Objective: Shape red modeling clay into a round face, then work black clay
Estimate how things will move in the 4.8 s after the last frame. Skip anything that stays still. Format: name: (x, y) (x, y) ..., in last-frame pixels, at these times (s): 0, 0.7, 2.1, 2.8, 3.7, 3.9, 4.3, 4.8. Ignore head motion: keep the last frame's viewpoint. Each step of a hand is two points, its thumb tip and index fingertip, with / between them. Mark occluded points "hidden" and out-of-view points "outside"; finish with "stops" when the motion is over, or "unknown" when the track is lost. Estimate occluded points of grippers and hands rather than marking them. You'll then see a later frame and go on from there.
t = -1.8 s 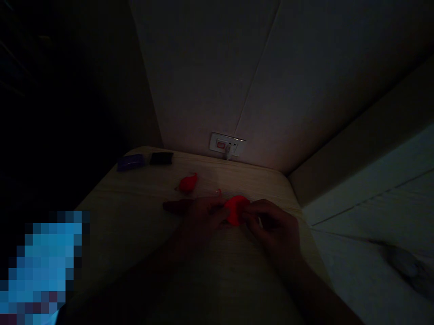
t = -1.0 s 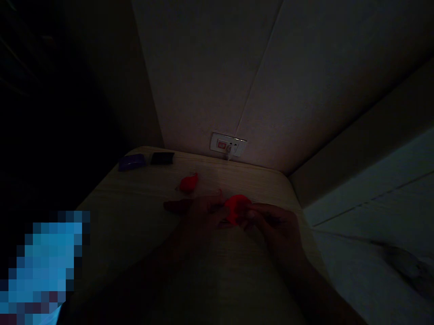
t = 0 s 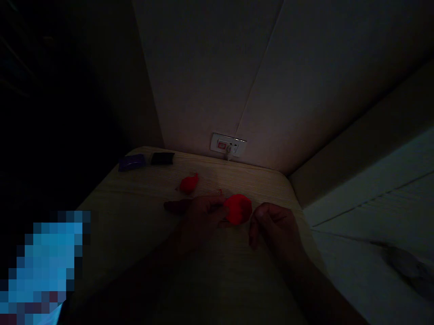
flat round red clay disc: (237, 209) (237, 209) (236, 208) (238, 212) (242, 217) stops
left hand: (234, 208)/(238, 207) (232, 207)/(235, 208) (233, 207)/(236, 208) (236, 210)/(242, 211) (239, 213)/(243, 215) stops
right hand: (252, 211)/(253, 226) (259, 202)/(258, 228) (242, 220)/(246, 216) (243, 212)/(242, 211) (242, 214)/(239, 206) (243, 214)/(240, 211) stops

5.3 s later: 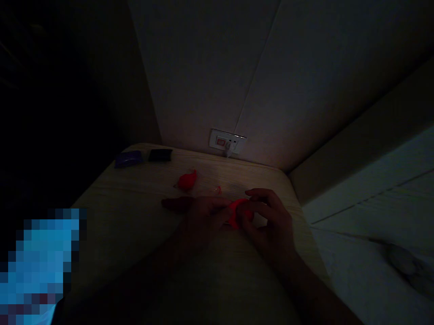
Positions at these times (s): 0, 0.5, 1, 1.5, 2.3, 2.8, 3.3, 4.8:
flat round red clay disc: (239, 213) (240, 213) (237, 207) (236, 210) (237, 208) (239, 209) (240, 215) (222, 201)
dark brown clay packet: (176, 204) (176, 204) (176, 204) (176, 204) (176, 204) (176, 204) (176, 204) (189, 204)
left hand: (237, 209)/(243, 211) (236, 210)/(243, 213) (229, 200)/(232, 202) (233, 202)/(236, 202) (230, 195)/(234, 201) (234, 201)/(238, 204) (237, 208)/(241, 216) (191, 205)/(195, 204)
right hand: (244, 213)/(239, 211) (244, 213)/(239, 211) (249, 200)/(246, 199) (243, 204)/(244, 214) (246, 202)/(245, 212) (247, 207)/(249, 195) (244, 213)/(240, 208) (230, 198)/(228, 200)

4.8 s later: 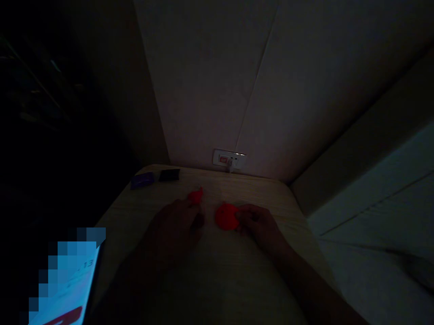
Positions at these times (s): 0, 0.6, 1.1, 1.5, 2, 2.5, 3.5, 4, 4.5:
dark brown clay packet: (197, 220) (219, 216) (226, 221) (231, 220) (231, 223) (231, 225) (219, 213) (199, 200) (189, 196)
left hand: (199, 222)/(202, 220) (224, 220)/(224, 207) (232, 226)/(231, 213) (237, 227)/(239, 213) (236, 221)/(240, 217) (238, 225)/(242, 221) (227, 215)/(226, 202) (212, 197)/(207, 189) (199, 192)/(197, 181)
right hand: (234, 213)/(233, 215) (241, 213)/(237, 210) (237, 223)/(237, 224) (239, 222)/(239, 226) (240, 221)/(239, 225) (242, 224)/(241, 228) (253, 218)/(255, 225) (257, 209)/(262, 209) (253, 206)/(248, 206)

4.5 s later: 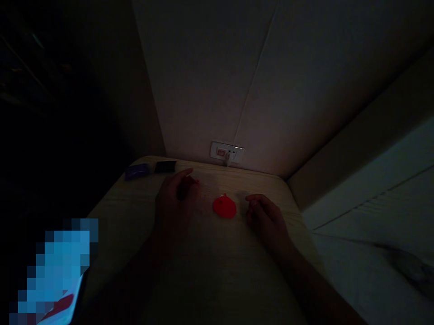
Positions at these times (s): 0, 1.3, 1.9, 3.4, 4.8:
flat round red clay disc: (224, 207) (230, 193) (215, 202) (223, 208) (225, 208)
dark brown clay packet: (185, 188) (201, 203) (189, 198) (201, 202) hidden
left hand: (196, 185)/(194, 173) (207, 200)/(213, 203) (189, 185)/(197, 186) (207, 199)/(207, 195) (218, 207)/(215, 201)
right hand: (249, 200)/(245, 200) (241, 196)/(242, 198) (229, 201)/(228, 200) (236, 205)/(237, 208) (240, 198)/(239, 201)

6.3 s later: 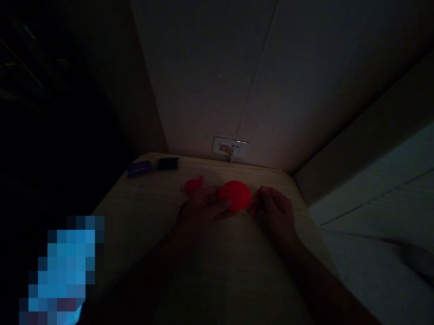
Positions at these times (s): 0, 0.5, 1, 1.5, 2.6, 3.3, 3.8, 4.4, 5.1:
right hand: (259, 187)/(254, 197) (252, 190)/(253, 197) (248, 196)/(251, 196) (253, 191)/(251, 202) (251, 192)/(254, 199) (243, 200)/(250, 200) (251, 192)/(247, 191) (244, 200)/(250, 200) (243, 201)/(244, 199)

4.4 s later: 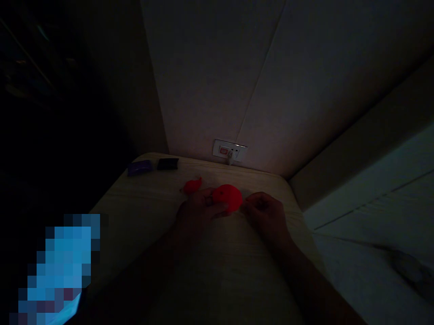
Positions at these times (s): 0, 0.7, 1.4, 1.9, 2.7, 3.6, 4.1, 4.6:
left hand: (231, 204)/(227, 193) (231, 204)/(227, 193) (230, 204)/(227, 193) (228, 199)/(226, 194) (222, 190)/(223, 191) (223, 195)/(224, 197) (226, 196)/(228, 198) (227, 197)/(230, 199)
right hand: (241, 202)/(247, 203) (240, 203)/(241, 201) (243, 198)/(244, 202) (245, 197)/(245, 200) (244, 197)/(245, 194) (246, 209)/(238, 200) (236, 215)/(228, 199) (235, 216)/(227, 200)

